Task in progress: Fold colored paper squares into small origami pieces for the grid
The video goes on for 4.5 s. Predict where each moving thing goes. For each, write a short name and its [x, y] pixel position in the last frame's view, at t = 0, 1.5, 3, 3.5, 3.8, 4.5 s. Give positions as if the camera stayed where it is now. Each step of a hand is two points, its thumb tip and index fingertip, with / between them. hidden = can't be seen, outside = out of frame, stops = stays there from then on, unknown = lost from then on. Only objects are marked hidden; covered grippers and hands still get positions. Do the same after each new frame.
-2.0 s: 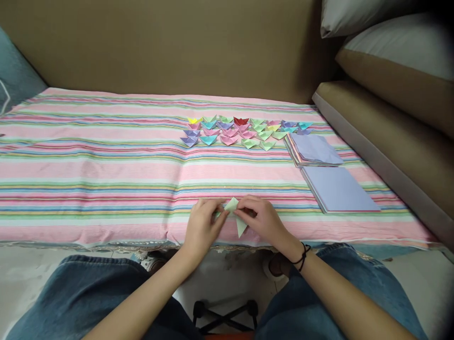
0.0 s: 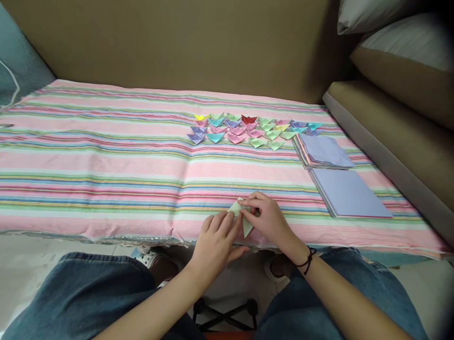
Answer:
light green origami paper: [241, 217] [239, 214] [241, 217] [244, 228] [241, 233] [245, 225]
left hand: [247, 245]/[243, 218] [225, 223]/[225, 218] [240, 210]/[234, 205] [243, 213]/[227, 200] [245, 216]/[229, 199] [248, 218]/[234, 195]
right hand: [243, 208]/[235, 203] [243, 209]/[236, 202] [257, 213]/[249, 211] [250, 213]/[245, 217] [242, 231]/[240, 214] [243, 224]/[243, 210]

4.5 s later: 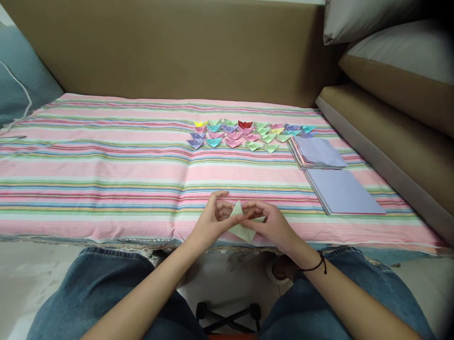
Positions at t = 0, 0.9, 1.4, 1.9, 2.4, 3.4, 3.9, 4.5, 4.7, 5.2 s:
light green origami paper: [242, 224] [246, 212] [243, 206] [238, 207] [239, 210] [238, 212] [240, 211] [246, 212] [246, 220] [242, 216]
left hand: [243, 216]/[231, 196] [240, 220]/[243, 218] [239, 213]/[232, 214] [240, 213]/[229, 216] [243, 217]/[226, 209] [246, 222]/[231, 205] [244, 217]/[226, 206] [241, 214]/[235, 204] [243, 216]/[240, 218] [241, 214]/[234, 220]
right hand: [240, 223]/[240, 210] [248, 212]/[246, 207] [247, 214]/[248, 200] [245, 214]/[243, 208] [245, 213]/[248, 211] [245, 215]/[249, 212] [246, 212]/[250, 210] [245, 215]/[253, 207] [240, 223]/[249, 209] [246, 216]/[256, 201]

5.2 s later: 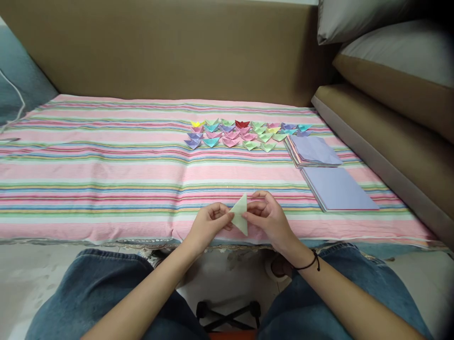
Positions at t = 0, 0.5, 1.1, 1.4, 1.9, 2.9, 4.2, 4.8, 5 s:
light green origami paper: [240, 214] [238, 216] [243, 208] [242, 207] [241, 207] [244, 197] [243, 203] stops
left hand: [239, 213]/[232, 218] [243, 219]/[240, 223] [239, 212]/[233, 218] [238, 209]/[234, 208] [238, 208]/[237, 205] [245, 207]/[244, 197] [235, 208]/[243, 196] [242, 210]/[237, 205] [241, 209]/[230, 201]
right hand: [243, 214]/[254, 199] [240, 217]/[251, 200] [248, 207]/[259, 194] [247, 207]/[252, 203] [247, 204]/[242, 199] [245, 202]/[242, 191] [252, 201]/[244, 194] [245, 208]/[244, 195] [243, 209]/[248, 192]

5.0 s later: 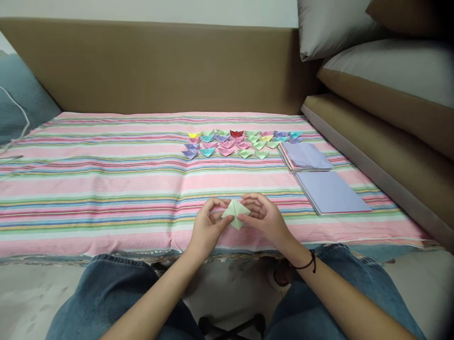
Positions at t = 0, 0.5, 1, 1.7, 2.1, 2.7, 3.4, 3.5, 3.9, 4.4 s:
left hand: [237, 216]/[226, 209] [233, 209]/[225, 200] [235, 211]/[229, 206] [233, 210]/[229, 204] [244, 221]/[229, 206] [240, 218]/[228, 208] [241, 216]/[235, 215] [239, 215]/[234, 218] [236, 211]/[233, 213] [234, 210]/[231, 214]
right hand: [239, 216]/[244, 199] [240, 217]/[245, 204] [239, 216]/[243, 213] [239, 216]/[238, 211] [242, 213]/[242, 210] [240, 218]/[240, 209] [238, 223]/[240, 213] [238, 222]/[241, 212] [237, 220]/[241, 205] [241, 212]/[237, 208]

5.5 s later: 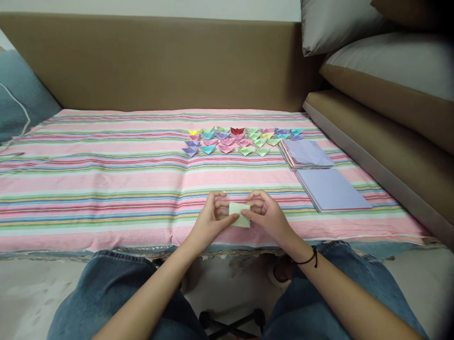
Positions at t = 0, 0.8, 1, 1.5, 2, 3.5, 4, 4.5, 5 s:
left hand: [239, 215]/[229, 199] [237, 215]/[239, 208] [236, 212]/[239, 207] [240, 219]/[243, 216] [240, 223]/[248, 218] [243, 217]/[246, 215] [240, 214]/[242, 213] [241, 214]/[241, 209] [236, 214]/[239, 208]
right hand: [242, 211]/[247, 203] [249, 220]/[244, 208] [249, 216]/[245, 207] [247, 212]/[242, 199] [246, 211]/[240, 203] [250, 206]/[246, 204] [246, 212]/[244, 214] [247, 210]/[247, 213] [243, 215]/[242, 220]

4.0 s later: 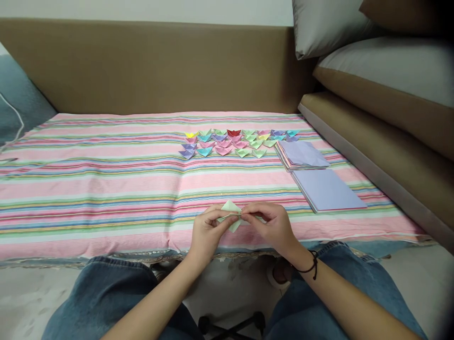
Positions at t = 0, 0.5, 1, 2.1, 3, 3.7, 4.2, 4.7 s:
light green origami paper: [232, 212] [234, 210] [233, 221] [237, 226] [236, 225] [232, 230] [236, 216] [235, 213]
left hand: [237, 217]/[238, 216] [237, 216]/[237, 211] [232, 217]/[236, 211] [234, 215]/[224, 205] [236, 219]/[225, 203] [235, 223]/[226, 203] [241, 218]/[233, 205] [239, 213]/[228, 203]
right hand: [242, 215]/[241, 217] [243, 213]/[243, 216] [239, 217]/[239, 223] [237, 220]/[243, 205] [237, 218]/[238, 207] [235, 223]/[232, 215] [240, 213]/[244, 216] [240, 209]/[242, 212]

